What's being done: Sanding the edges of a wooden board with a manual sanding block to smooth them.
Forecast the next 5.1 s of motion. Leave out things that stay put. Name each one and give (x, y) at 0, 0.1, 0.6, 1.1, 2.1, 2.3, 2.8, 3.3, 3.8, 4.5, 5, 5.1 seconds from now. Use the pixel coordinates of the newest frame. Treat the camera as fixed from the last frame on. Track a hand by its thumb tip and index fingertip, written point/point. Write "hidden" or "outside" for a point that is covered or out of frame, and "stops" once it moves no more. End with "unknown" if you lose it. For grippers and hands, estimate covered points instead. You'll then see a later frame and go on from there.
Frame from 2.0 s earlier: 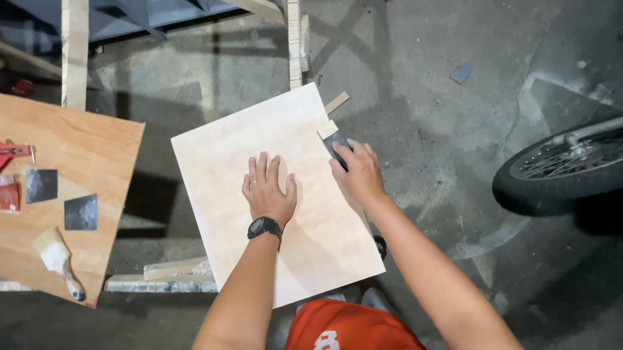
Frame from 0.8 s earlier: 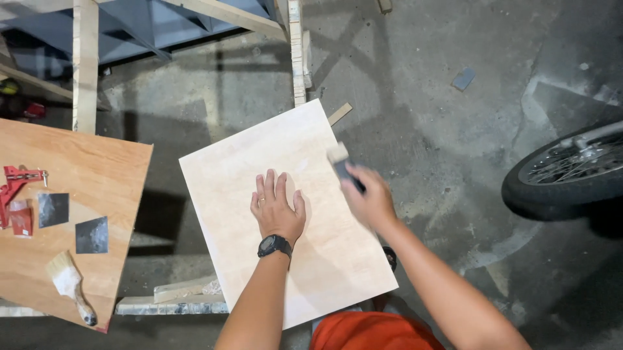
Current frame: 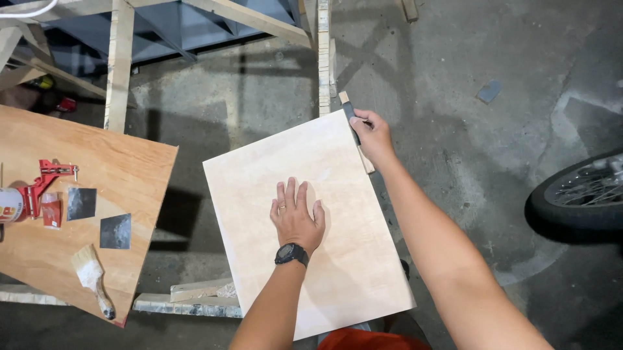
wooden sanding block wrapped in gray sandpaper: (356, 132) (361, 143) (356, 130) (360, 139) (355, 126) (365, 153) (376, 184) (379, 192) (377, 188) (382, 199) (387, 216) (377, 187)
right hand: (353, 119)/(354, 111) (357, 130)/(359, 122) (354, 117)/(355, 109) (357, 126)/(359, 120) (351, 113)/(351, 106) (362, 139)/(361, 133) (374, 170)/(373, 161) (375, 177)/(375, 168) (374, 174)/(373, 165) (378, 185)/(377, 176) (382, 201)/(382, 191) (372, 173)/(372, 165)

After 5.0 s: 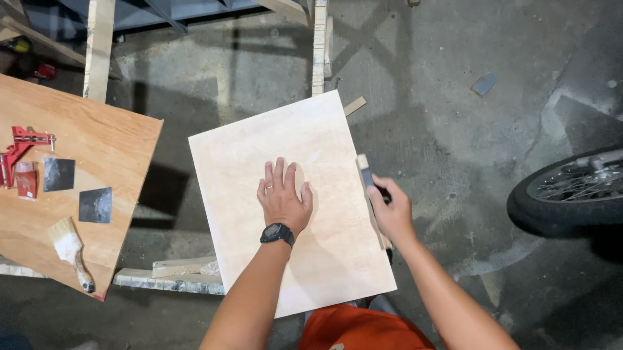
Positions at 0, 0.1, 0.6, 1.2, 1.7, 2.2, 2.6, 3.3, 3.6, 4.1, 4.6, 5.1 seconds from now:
wooden sanding block wrapped in gray sandpaper: (375, 202) (366, 173) (370, 180) (367, 172) (370, 179) (374, 190) (385, 228) (377, 202) (393, 250) (396, 260) (398, 267) (402, 277)
right hand: (370, 187)/(371, 177) (362, 158)/(364, 150) (366, 164)/(367, 156) (364, 157)/(365, 150) (365, 163)/(367, 155) (370, 173)/(371, 165) (382, 211)/(382, 202) (376, 190)/(375, 182) (390, 234)/(390, 224) (393, 244)/(393, 234) (396, 251)/(394, 240) (399, 260)/(398, 249)

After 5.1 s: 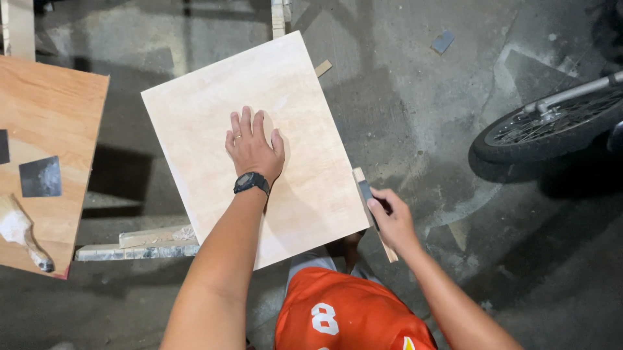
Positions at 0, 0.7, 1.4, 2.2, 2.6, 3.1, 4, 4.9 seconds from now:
wooden sanding block wrapped in gray sandpaper: (376, 215) (364, 189) (371, 201) (380, 225) (387, 239) (382, 234) (350, 154) (329, 102)
right hand: (371, 199)/(371, 190) (358, 174)/(358, 166) (364, 186)/(362, 180) (374, 208)/(375, 201) (381, 223)/(381, 214) (379, 217)/(379, 207) (344, 141)/(346, 133) (323, 89)/(324, 82)

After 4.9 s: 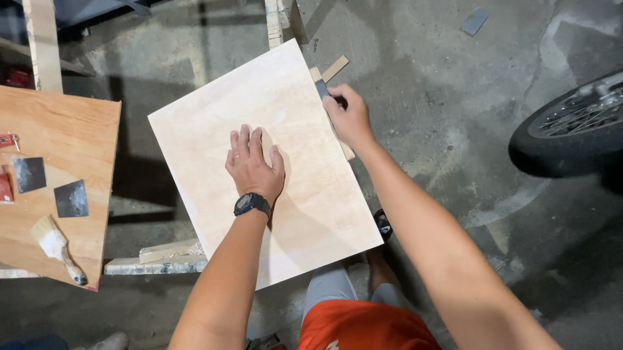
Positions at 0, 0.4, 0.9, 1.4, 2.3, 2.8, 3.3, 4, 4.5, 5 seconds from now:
wooden sanding block wrapped in gray sandpaper: (332, 113) (381, 217) (367, 188) (404, 291) (293, 278) (330, 253) (361, 234) (316, 260) (324, 254) (348, 244)
left hand: (276, 150)/(259, 131) (278, 148)/(262, 129) (279, 149)/(260, 128) (279, 151)/(261, 131) (299, 187)/(292, 155) (296, 190)/(289, 159) (295, 187)/(288, 157) stops
right hand: (325, 101)/(327, 92) (373, 203)/(374, 192) (359, 173)/(361, 167) (409, 275)/(415, 268) (309, 274)/(318, 271) (346, 248)/(352, 247) (379, 232)/(382, 230) (332, 257)/(339, 253) (341, 250)/(346, 247) (364, 241)/(368, 239)

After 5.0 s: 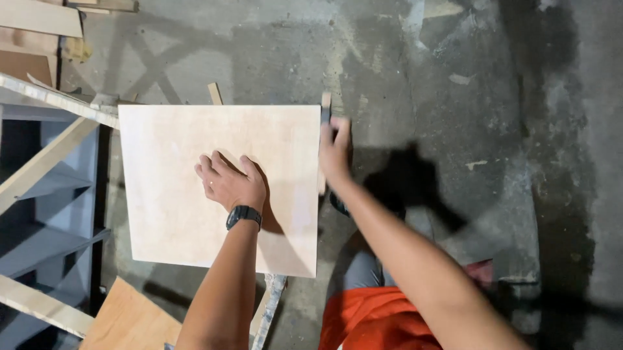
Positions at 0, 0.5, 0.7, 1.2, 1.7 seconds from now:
wooden sanding block wrapped in gray sandpaper: (325, 142) (324, 122) (322, 209) (326, 152) (328, 113)
right hand: (325, 125)/(331, 121) (326, 103)/(330, 101) (324, 195)/(329, 188) (327, 135)/(331, 130) (330, 98)/(332, 94)

